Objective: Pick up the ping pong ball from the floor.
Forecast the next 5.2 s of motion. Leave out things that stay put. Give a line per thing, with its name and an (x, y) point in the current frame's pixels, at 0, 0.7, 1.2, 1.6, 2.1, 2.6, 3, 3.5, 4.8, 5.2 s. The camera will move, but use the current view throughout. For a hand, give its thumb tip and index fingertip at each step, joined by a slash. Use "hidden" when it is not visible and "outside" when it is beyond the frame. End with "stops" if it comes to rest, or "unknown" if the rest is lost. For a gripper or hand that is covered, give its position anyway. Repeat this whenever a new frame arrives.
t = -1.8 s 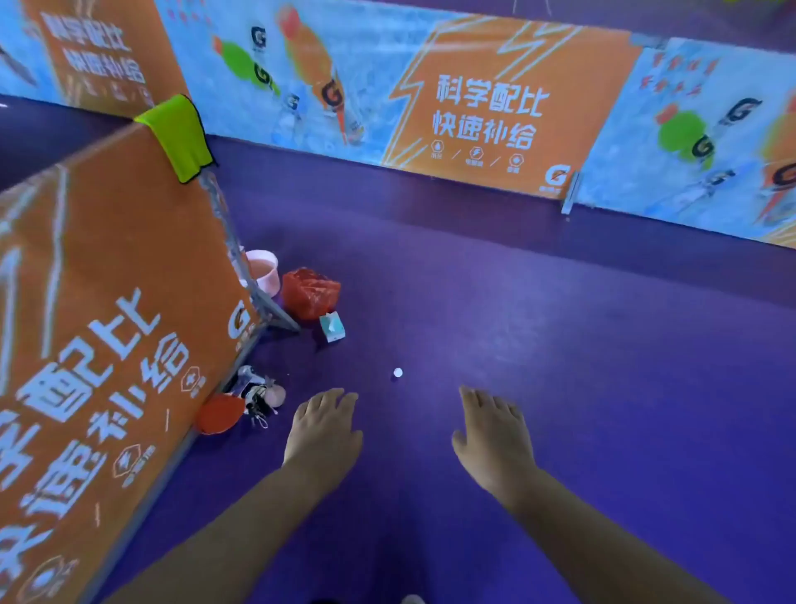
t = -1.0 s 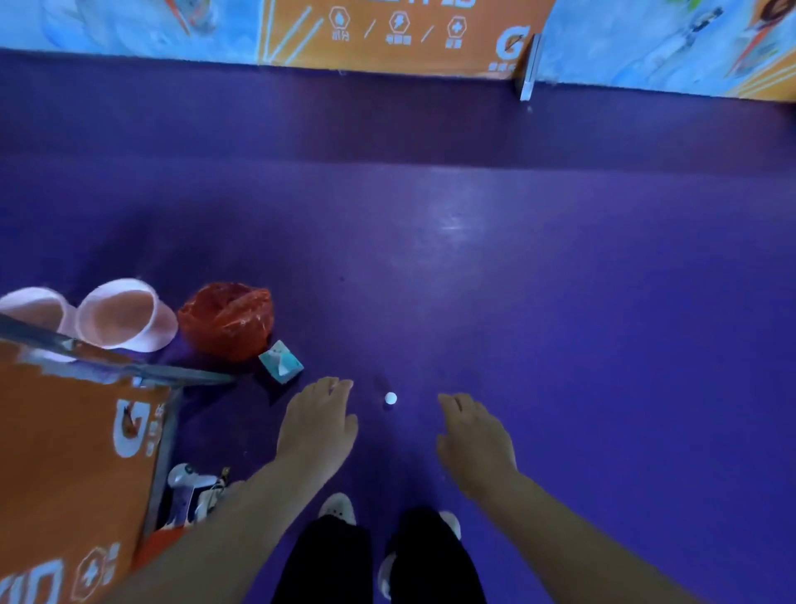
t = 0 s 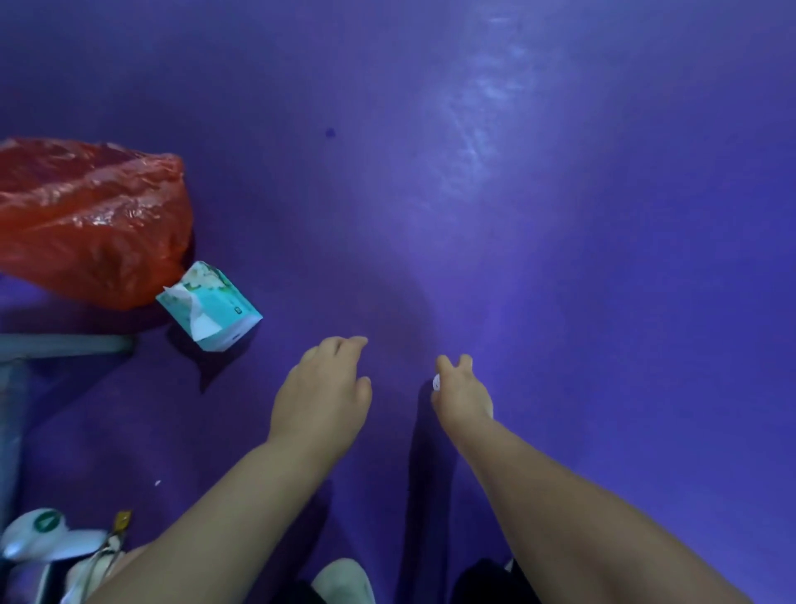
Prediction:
white ping pong ball: (438, 382) hidden hidden hidden hidden hidden hidden hidden outside outside

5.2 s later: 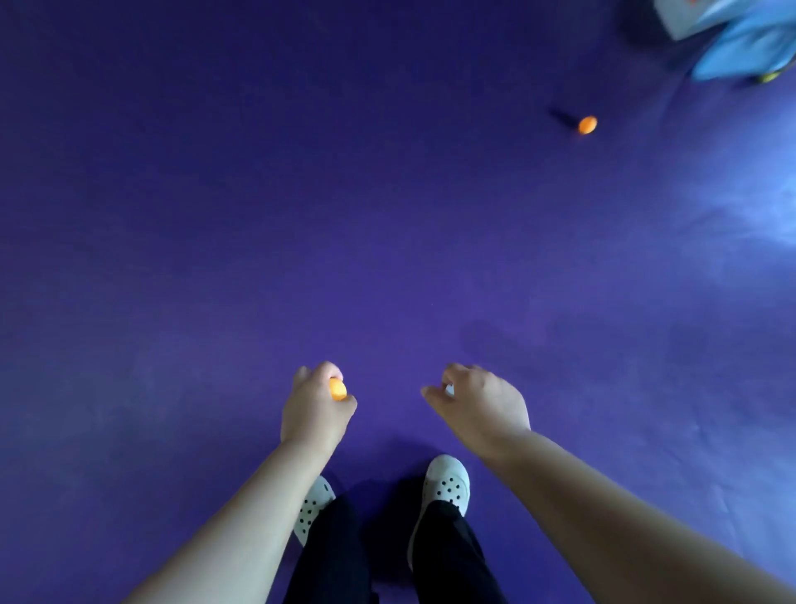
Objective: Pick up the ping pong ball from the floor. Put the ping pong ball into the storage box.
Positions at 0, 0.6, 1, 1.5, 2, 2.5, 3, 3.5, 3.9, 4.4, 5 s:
orange ping pong ball: (337, 390) hidden hidden hidden outside outside outside outside outside outside (715, 1)

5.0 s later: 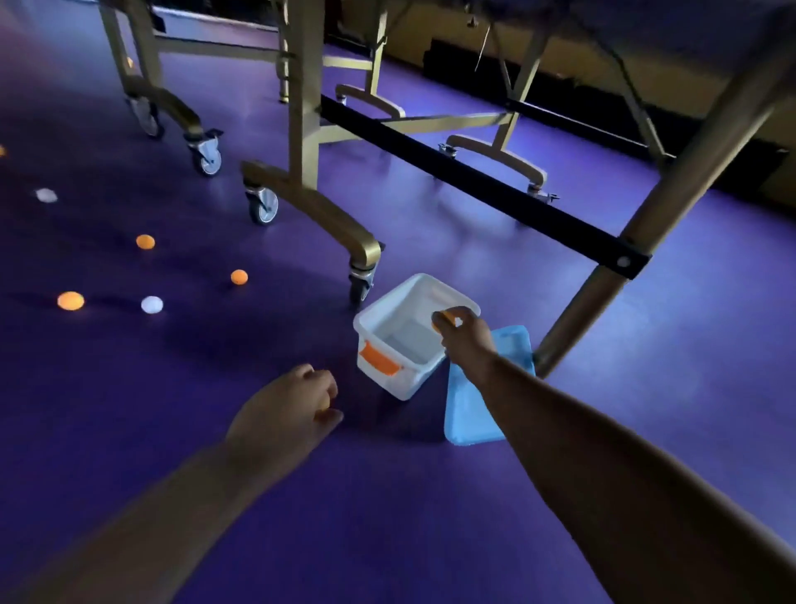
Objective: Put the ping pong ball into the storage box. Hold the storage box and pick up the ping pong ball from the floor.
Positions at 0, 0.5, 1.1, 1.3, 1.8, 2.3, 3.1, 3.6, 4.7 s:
white ping pong ball: hidden hidden hidden hidden hidden (324, 493) (326, 468) hidden outside
orange ping pong ball: (406, 446) (298, 411) (296, 449) (288, 500) (288, 500) (288, 500) (309, 496) (16, 416) hidden
orange ping pong ball: (448, 319) (307, 443) (307, 443) (307, 443) (307, 443) (307, 443) (280, 434) outside hidden
orange ping pong ball: hidden hidden outside outside outside outside (290, 484) (25, 378) hidden
clear storage box with orange latches: (414, 334) (409, 339) (337, 424) (334, 432) (328, 439) (328, 439) (314, 438) outside outside
left hand: (346, 401)/(338, 389) (305, 412)/(310, 395) (296, 459)/(298, 411) (281, 482)/(282, 435) outside outside (229, 483)/(243, 475) outside outside
right hand: (429, 314)/(439, 315) (399, 386)/(400, 374) (375, 503)/(361, 495) (371, 499)/(370, 482) (395, 479)/(386, 413) (434, 508)/(423, 455) (372, 460)/(351, 429) (52, 301)/(31, 317) (115, 272)/(109, 277)

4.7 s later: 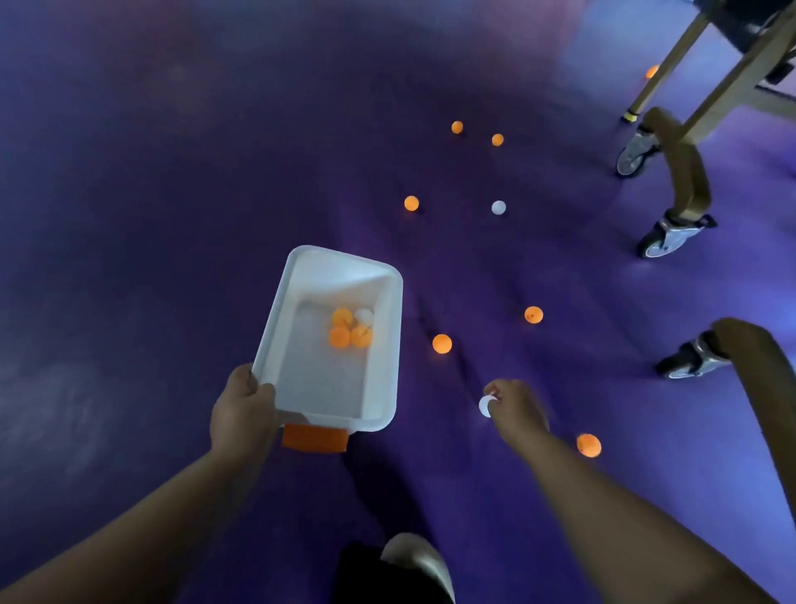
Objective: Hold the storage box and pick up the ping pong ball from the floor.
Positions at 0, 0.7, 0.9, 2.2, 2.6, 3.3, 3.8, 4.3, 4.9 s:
white ping pong ball: (364, 318) (385, 289) (386, 289) (442, 311) (442, 333) (428, 297) (436, 287) hidden hidden
clear storage box with orange latches: (331, 342) (356, 314) (357, 314) (429, 324) (434, 329) (429, 306) (431, 306) (415, 229) (301, 95)
white ping pong ball: (489, 406) (389, 355) (360, 340) (419, 368) (416, 369) (413, 335) (426, 338) (429, 280) (321, 146)
orange ping pong ball: (442, 344) hidden hidden (383, 374) (385, 393) (383, 358) (397, 353) hidden hidden
orange ping pong ball: (588, 445) (588, 445) (588, 445) hidden (525, 348) (444, 334) (442, 303) hidden hidden
orange ping pong ball: (534, 315) (534, 315) (534, 315) (534, 315) (534, 315) (534, 315) (493, 286) (434, 231) hidden
left hand: (265, 391)/(273, 375) (304, 355)/(304, 354) (308, 343)/(307, 330) (375, 342)/(378, 332) (383, 349)/(387, 337) (382, 318)/(380, 310) (381, 317)/(380, 309) (350, 232)/(352, 228) (216, 80)/(219, 77)
right hand: (496, 400)/(486, 392) (417, 286)/(420, 289) (438, 295)/(435, 295) (563, 427)/(576, 410) (513, 337)/(527, 326) (529, 327)/(521, 300) (483, 281)/(496, 265) (478, 192)/(466, 185) (394, 100)/(381, 92)

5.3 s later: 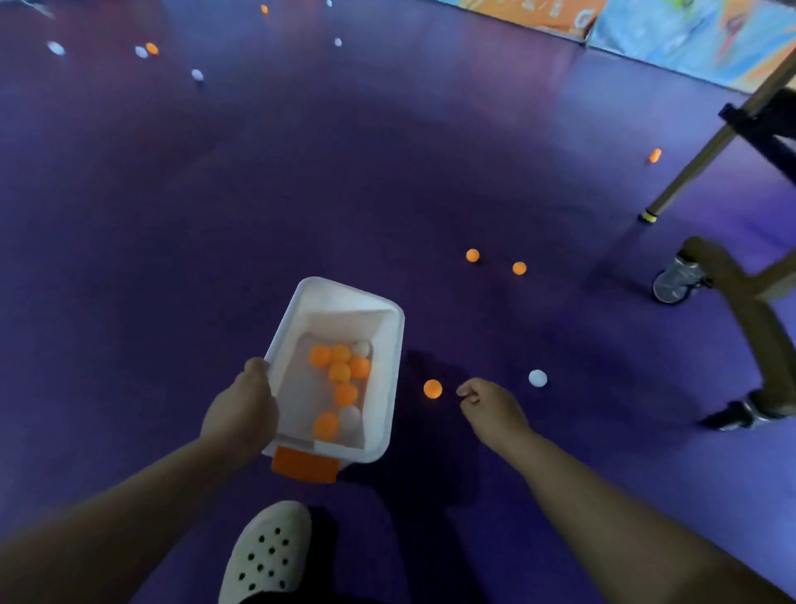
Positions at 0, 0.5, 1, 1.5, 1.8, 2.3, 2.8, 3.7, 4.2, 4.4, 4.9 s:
clear storage box with orange latches: (335, 374) (360, 300) (387, 291) (412, 275) (433, 276) (440, 268) (436, 245) (436, 230) (432, 221) (421, 193) outside
white ping pong ball: (350, 417) (364, 315) (361, 286) (384, 266) (404, 270) (421, 257) (422, 234) hidden hidden hidden hidden
orange ping pong ball: (433, 389) (431, 389) (411, 295) hidden hidden hidden hidden hidden hidden hidden hidden
white ping pong ball: (537, 377) (537, 377) (537, 377) (537, 377) (537, 377) (534, 376) (478, 233) (435, 225) (432, 217) (419, 192) hidden
orange ping pong ball: (473, 255) (473, 255) (473, 255) (473, 255) (473, 255) (473, 255) (473, 255) (494, 249) (507, 245) (477, 188) (386, 37)
orange ping pong ball: (519, 268) (519, 268) (519, 268) (519, 268) (519, 268) (519, 268) (519, 268) (519, 268) (500, 239) (466, 181) (414, 23)
left hand: (264, 385)/(264, 376) (304, 312)/(306, 309) (345, 303)/(349, 302) (369, 290)/(373, 285) (394, 295)/(392, 291) (405, 278)/(405, 268) (405, 255)/(404, 248) (410, 240)/(409, 235) (405, 233)/(403, 228) (392, 209)/(390, 201) (369, 9)/(374, 9)
right hand: (469, 398)/(456, 389) (432, 397)/(419, 372) (411, 290)/(429, 274) (499, 259)/(491, 258) (527, 261)/(518, 261) (525, 364)/(534, 353) (480, 219)/(481, 217) (484, 248)/(483, 251) (496, 229)/(504, 235) (461, 170)/(465, 168) outside

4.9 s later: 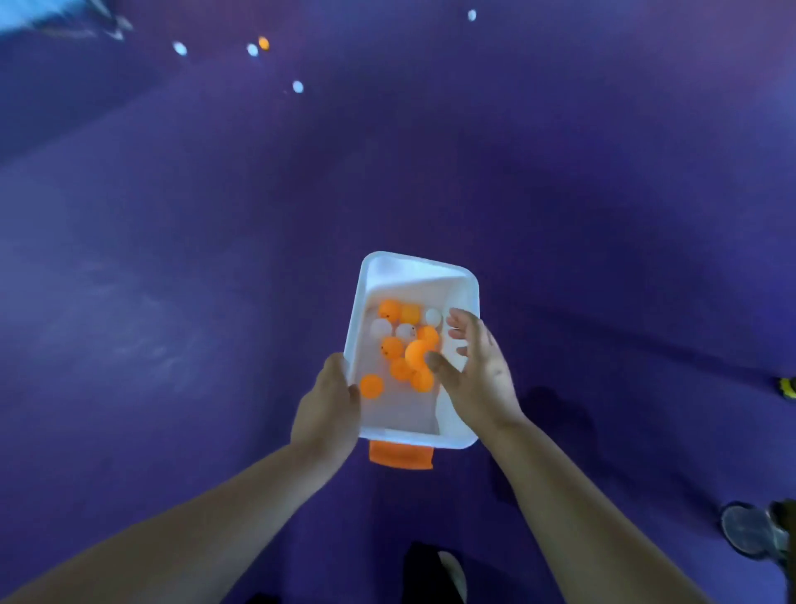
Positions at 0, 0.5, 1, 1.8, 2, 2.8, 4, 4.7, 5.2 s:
clear storage box with orange latches: (410, 352) (384, 72) outside outside outside outside (280, 1) (294, 18) (300, 24)
white ping pong ball: (180, 49) (180, 49) (180, 49) (180, 49) (180, 49) (180, 49) (214, 8) (297, 13) (303, 19)
white ping pong ball: (252, 50) (252, 50) (252, 50) (252, 50) (252, 50) (252, 50) (252, 50) (253, 49) (275, 20)
left hand: (345, 385)/(354, 380) (208, 188)/(213, 173) outside outside outside outside (213, 4)/outside (249, 33)/(247, 32) (268, 3)/(269, 4)
right hand: (430, 348)/(447, 312) (546, 99)/(544, 58) outside outside outside outside (290, 0)/(293, 3) (307, 21)/(309, 23) (314, 27)/(319, 30)

